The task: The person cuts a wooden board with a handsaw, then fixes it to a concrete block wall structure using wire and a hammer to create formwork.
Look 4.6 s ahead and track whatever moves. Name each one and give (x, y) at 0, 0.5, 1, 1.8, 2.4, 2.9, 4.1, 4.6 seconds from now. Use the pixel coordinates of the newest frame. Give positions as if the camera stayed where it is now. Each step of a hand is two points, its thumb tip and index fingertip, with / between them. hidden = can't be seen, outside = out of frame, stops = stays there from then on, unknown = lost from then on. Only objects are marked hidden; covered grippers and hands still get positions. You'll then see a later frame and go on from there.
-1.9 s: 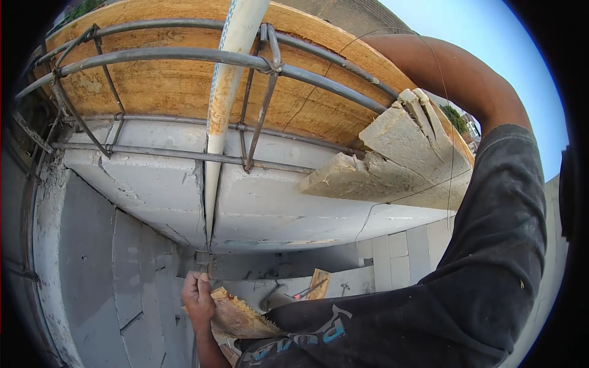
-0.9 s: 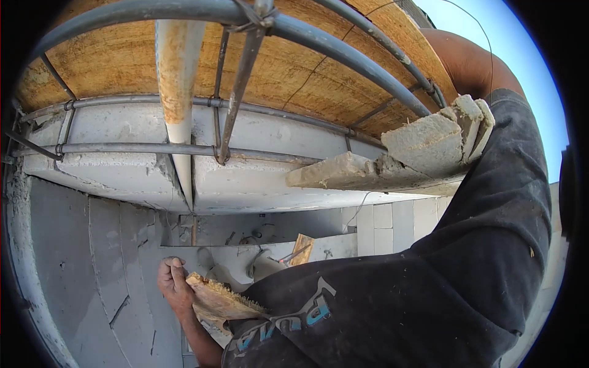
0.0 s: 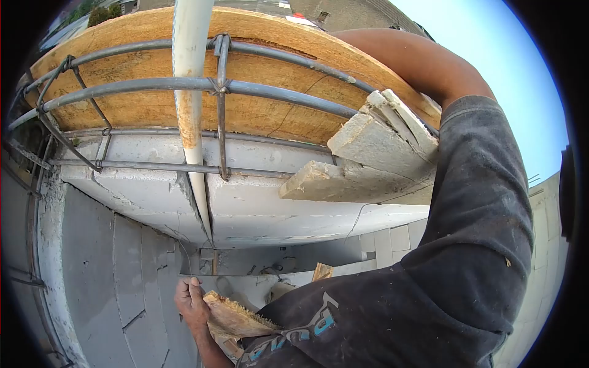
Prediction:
short wooden board with a rough sawn end: (236, 320) (238, 324) (296, 291) (129, 252) (120, 192) (112, 195) (262, 247) (219, 296)
thin tie wire: (308, 90) (292, 86) hidden hidden hidden hidden hidden outside
thin tie wire: (185, 254) hidden hidden hidden (177, 363) outside hidden hidden
left hand: (192, 278)/(199, 286) (187, 294)/(188, 300) (420, 231)/(450, 175) unknown
right hand: (281, 54)/(283, 50) (277, 26)/(280, 20) (304, 29)/(320, 25) (314, 44)/(325, 36) (272, 57)/(272, 52) (256, 76)/(257, 72) (287, 71)/(289, 74) outside

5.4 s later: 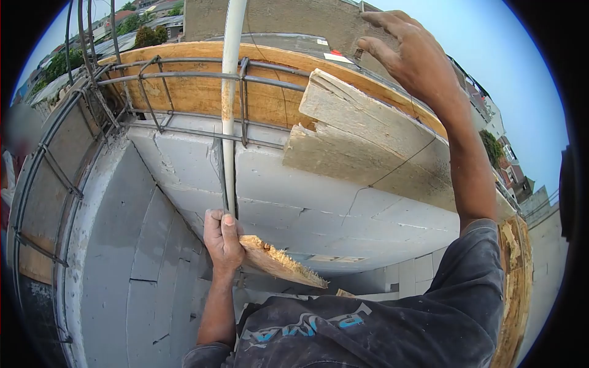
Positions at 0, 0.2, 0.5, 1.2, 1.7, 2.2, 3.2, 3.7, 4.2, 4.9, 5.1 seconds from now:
short wooden board with a rough sawn end: (276, 263) (267, 264) (253, 269) (233, 280) (230, 282) (228, 281) (224, 260) (283, 262) (332, 256) (330, 256) (326, 254)
thin tie wire: (260, 53) (260, 53) (260, 53) (278, 70) (263, 136) (266, 150) (259, 173) stops
thin tie wire: hidden hidden hidden hidden hidden hidden hidden (130, 277) (110, 242) (98, 251) (92, 245)
left hand: (229, 214)/(231, 220) (224, 209)/(227, 217) (215, 208)/(219, 218) (205, 217)/(206, 229) (207, 222)/(207, 233) (206, 222)/(206, 233) (161, 229)/(171, 235) (139, 285)/(144, 279) (100, 216)/(96, 220) (108, 12)/(95, 12) (110, 12)/(101, 9)
right hand: (365, 40)/(367, 18) (352, 124)/(343, 83) (252, 113)/(282, 93) (270, 76)/(271, 82) (249, 160)/(253, 155) (254, 203)/(255, 199) (258, 278)/(249, 266) (312, 275)/(302, 262) (360, 253)/(344, 238) stops

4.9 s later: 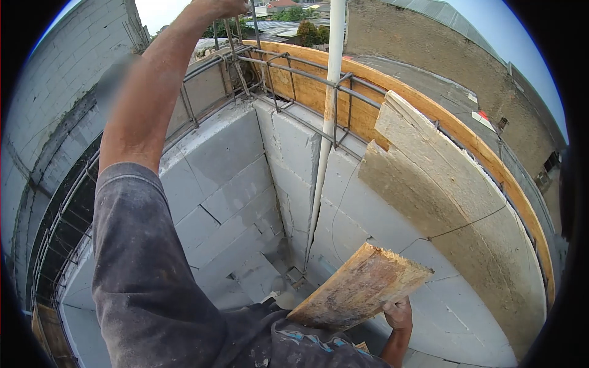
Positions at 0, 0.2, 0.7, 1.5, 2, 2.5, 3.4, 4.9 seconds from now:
short wooden board with a rough sawn end: (361, 287) (358, 282) (344, 270) (344, 271) (350, 272) (344, 268) (339, 258) (217, 217)
thin tie wire: (187, 161) (185, 157) (184, 159) (183, 162) (189, 148) (174, 104) (208, 101) (256, 192)
left hand: (242, 10)/(233, 7) (246, 9)/(239, 5) (272, 47)/(266, 47) (273, 48)/(275, 44) (225, 51)/(235, 44) (236, 32)/(236, 33) (263, 46)/(259, 39) (194, 170)/(221, 171)
right hand: (384, 307)/(383, 284) (382, 303)/(382, 281) (364, 292)/(367, 274) (366, 291)/(362, 280) (369, 293)/(369, 276) (366, 287)/(362, 273) (357, 285)/(357, 272) (283, 294)/(277, 252)

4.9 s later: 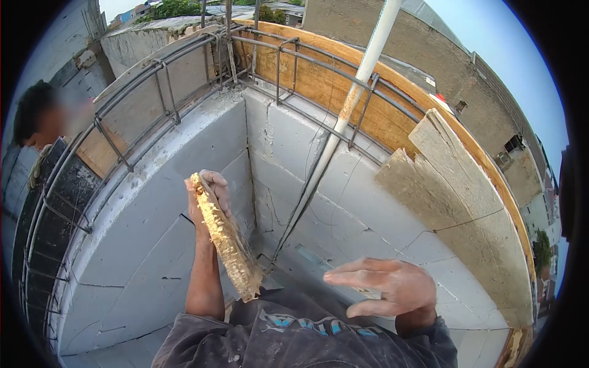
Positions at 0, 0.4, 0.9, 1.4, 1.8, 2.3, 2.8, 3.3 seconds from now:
short wooden board with a rough sawn end: (227, 237) (268, 211) (256, 143) (189, 100) (194, 100) (189, 93) (206, 100) (234, 122)
thin tie wire: (271, 202) (272, 143) (273, 84) (203, 86) (207, 87) (224, 140) (269, 49) (349, 65)
left hand: (189, 181)/(222, 180) (289, 135)/(295, 133) (271, 77)/(271, 106) (212, 68)/(220, 97) (215, 70)/(222, 96) (221, 61)/(225, 87) (234, 46)/(243, 61) (256, 49)/(265, 62)
right hand: (349, 314)/(334, 275) (472, 52)/(470, 56) (327, 54)/(330, 55) (354, 79)/(356, 78) (368, 87)/(370, 87) (349, 78)/(350, 78) (347, 74)/(348, 74) (348, 62)/(351, 61)

